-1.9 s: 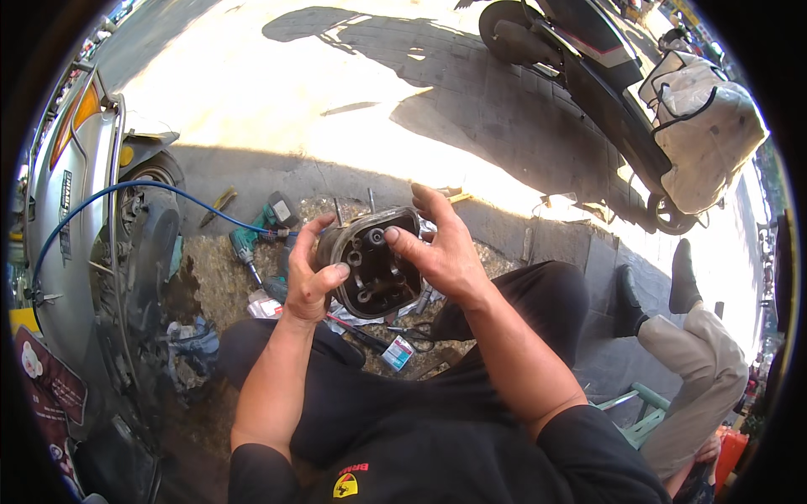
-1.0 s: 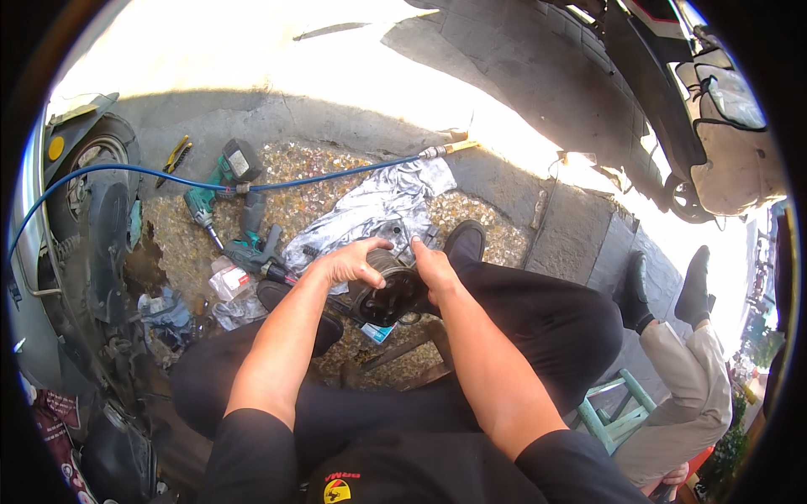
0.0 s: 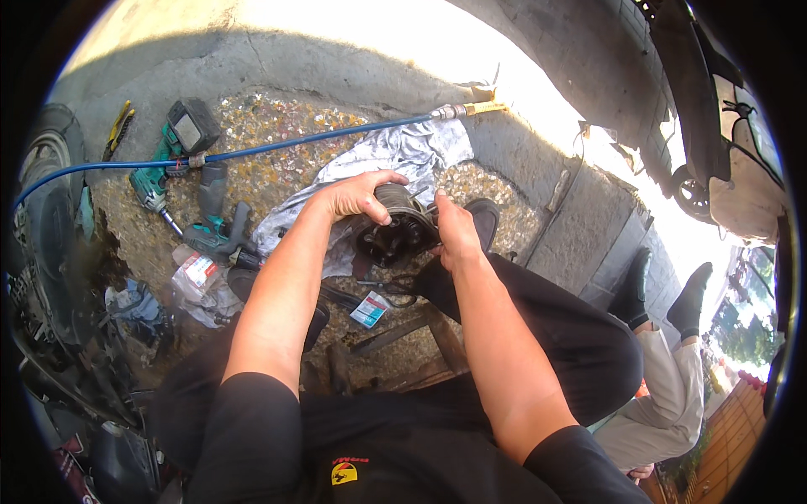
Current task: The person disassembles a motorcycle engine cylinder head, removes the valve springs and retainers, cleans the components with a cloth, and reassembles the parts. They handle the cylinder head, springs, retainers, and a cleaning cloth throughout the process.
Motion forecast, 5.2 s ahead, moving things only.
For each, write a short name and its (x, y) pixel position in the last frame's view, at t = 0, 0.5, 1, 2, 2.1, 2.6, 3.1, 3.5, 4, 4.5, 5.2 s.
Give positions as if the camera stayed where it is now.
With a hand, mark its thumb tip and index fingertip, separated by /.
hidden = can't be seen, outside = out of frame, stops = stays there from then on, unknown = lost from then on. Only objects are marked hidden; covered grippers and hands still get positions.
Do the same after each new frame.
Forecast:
finned metal cylinder head: (398, 226) (388, 226) (384, 233) stops
small stained grey rag: (212, 302) (212, 302) (212, 302) (212, 302) (212, 302) (212, 302) (212, 302) (212, 302) (212, 302) (217, 295) (232, 294)
short chrome socket: hidden hidden hidden hidden hidden (242, 301) (242, 306) (236, 298) (218, 293) (228, 299) (233, 302)
left hand: (385, 221)/(408, 184) (379, 210)/(392, 172) (214, 108)/(212, 62) (216, 308)/(205, 309) (210, 293)/(194, 294) (209, 292)/(212, 289) (234, 311)/(234, 308) (247, 307)/(244, 306) (219, 300)/(205, 300) (223, 306)/(219, 301) (230, 303)/(226, 298)
right hand: (439, 191)/(429, 203) (438, 192)/(431, 207) (458, 148)/(455, 155) (398, 212)/(410, 213) (396, 218)/(408, 221) (296, 243)/(315, 240) (279, 249)/(297, 241) (302, 251)/(317, 249) (324, 248)/(339, 250) (218, 296)/(214, 278) (225, 292)/(228, 284)

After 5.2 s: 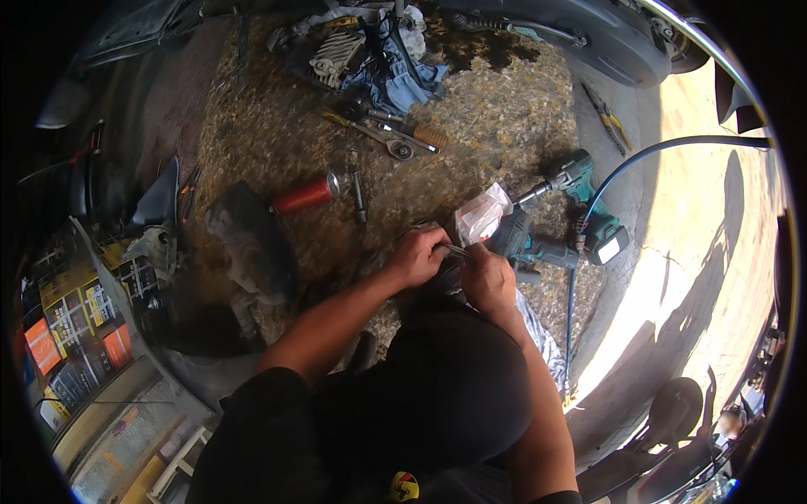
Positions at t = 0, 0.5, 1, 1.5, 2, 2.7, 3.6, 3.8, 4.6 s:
left hand: (442, 250)/(446, 244) (404, 289)/(404, 282) (342, 328)/(338, 322) (339, 315)/(334, 308) (401, 259)/(398, 254) (644, 194)/(642, 188) unknown
right hand: (467, 258)/(470, 256) (543, 340)/(536, 346) (538, 401)/(531, 404) (525, 404)/(524, 403) (514, 405)/(515, 402) (461, 423)/(462, 421) outside unknown

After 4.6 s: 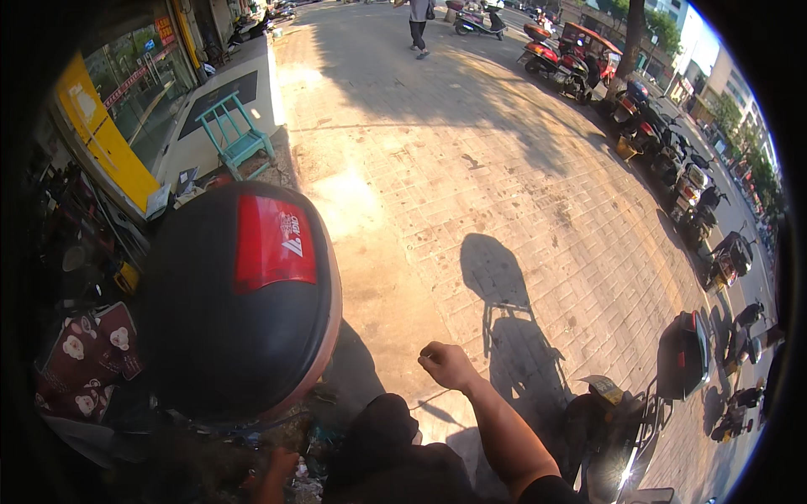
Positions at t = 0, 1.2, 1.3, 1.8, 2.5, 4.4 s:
left hand: (297, 457)/(296, 459) (359, 348)/(361, 347) (343, 321)/(345, 319) (221, 239)/(226, 241) (147, 241)/(150, 243) (50, 362)/(43, 368)
right hand: (420, 360)/(423, 356) (305, 194)/(305, 194) (312, 184)/(315, 184) (324, 159)/(327, 160) (153, 197)/(158, 197) (100, 281)/(103, 280)

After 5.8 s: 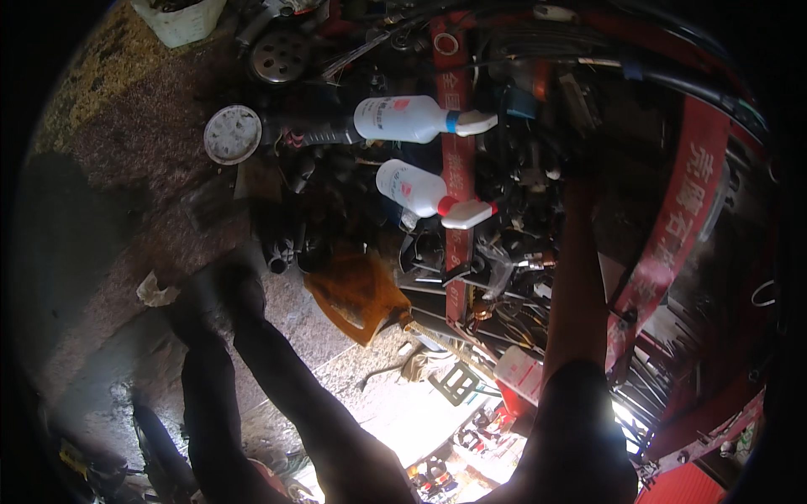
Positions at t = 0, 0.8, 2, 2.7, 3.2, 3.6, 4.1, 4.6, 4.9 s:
left hand: (184, 494)/(178, 484) (196, 503)/(192, 498) unknown
right hand: (564, 170)/(573, 161) (562, 204)/(576, 212) unknown

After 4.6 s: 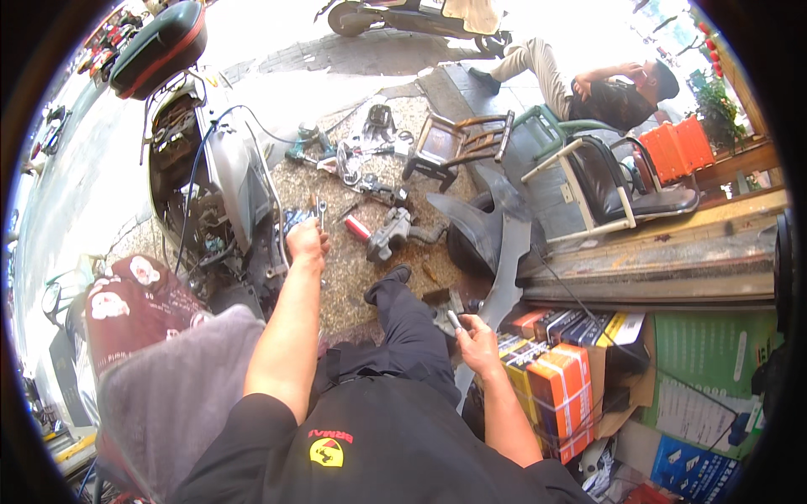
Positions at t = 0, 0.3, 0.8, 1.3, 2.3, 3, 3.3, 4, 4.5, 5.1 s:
grey metal tube tool: (456, 323) (467, 276) (490, 200) (471, 150) (393, 78) (388, 110) stops
left hand: (314, 218)/(316, 223) (304, 204)/(303, 205) (298, 149)/(297, 150) (319, 128)/(318, 132) (344, 106)/(350, 118) (373, 124)/(385, 146) (373, 124)/(386, 143) (375, 125)/(384, 136) stops
right hand: (457, 330)/(460, 318) (469, 280)/(471, 273) (491, 202)/(492, 199) (472, 150)/(473, 150) (393, 74)/(394, 77) (386, 107)/(388, 108) stops

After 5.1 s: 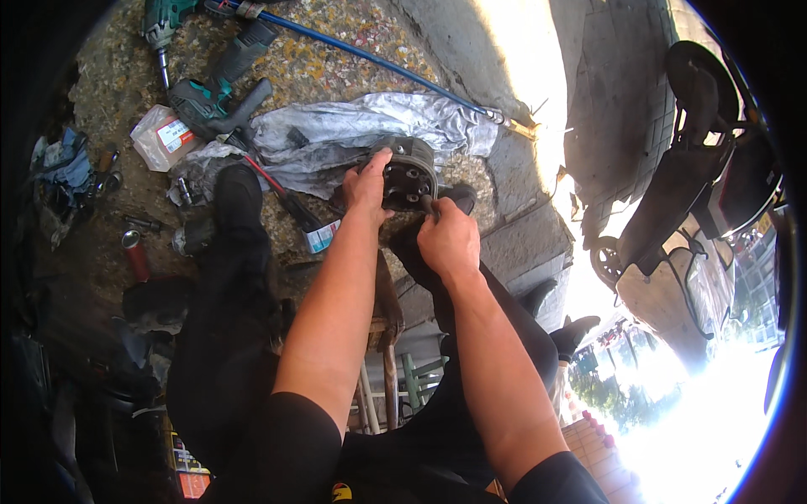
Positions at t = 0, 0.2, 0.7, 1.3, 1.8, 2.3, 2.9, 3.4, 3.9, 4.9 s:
finned metal cylinder head: (405, 175) (405, 175) (401, 175) (401, 172) (529, 165) (528, 292) (366, 338) (259, 453) outside (329, 433)
grey metal tube tool: (429, 205) (430, 203) (454, 173) (451, 184) (448, 194) (448, 194) (448, 194) (448, 194) (448, 194) hidden
black valve spring: (298, 136) (298, 136) (298, 136) (298, 136) (298, 136) (298, 136) (298, 136) (298, 136) (299, 136) (525, 377)
left hand: (391, 152)/(373, 166) (390, 151)/(373, 165) (376, 147)/(370, 168) (370, 137)/(361, 153) (562, 164)/(504, 110) (519, 414)/(555, 276) (129, 385)/(336, 145) (96, 471)/(107, 182) unknown
right hand: (431, 214)/(435, 211) (430, 210)/(435, 207) (434, 180)/(452, 184) (443, 165)/(436, 161) (596, 188)/(563, 146) (621, 325)/(592, 223) (333, 354)/(516, 273) (346, 416)/(378, 366) (325, 154)/(308, 126) (515, 390)/(495, 278)

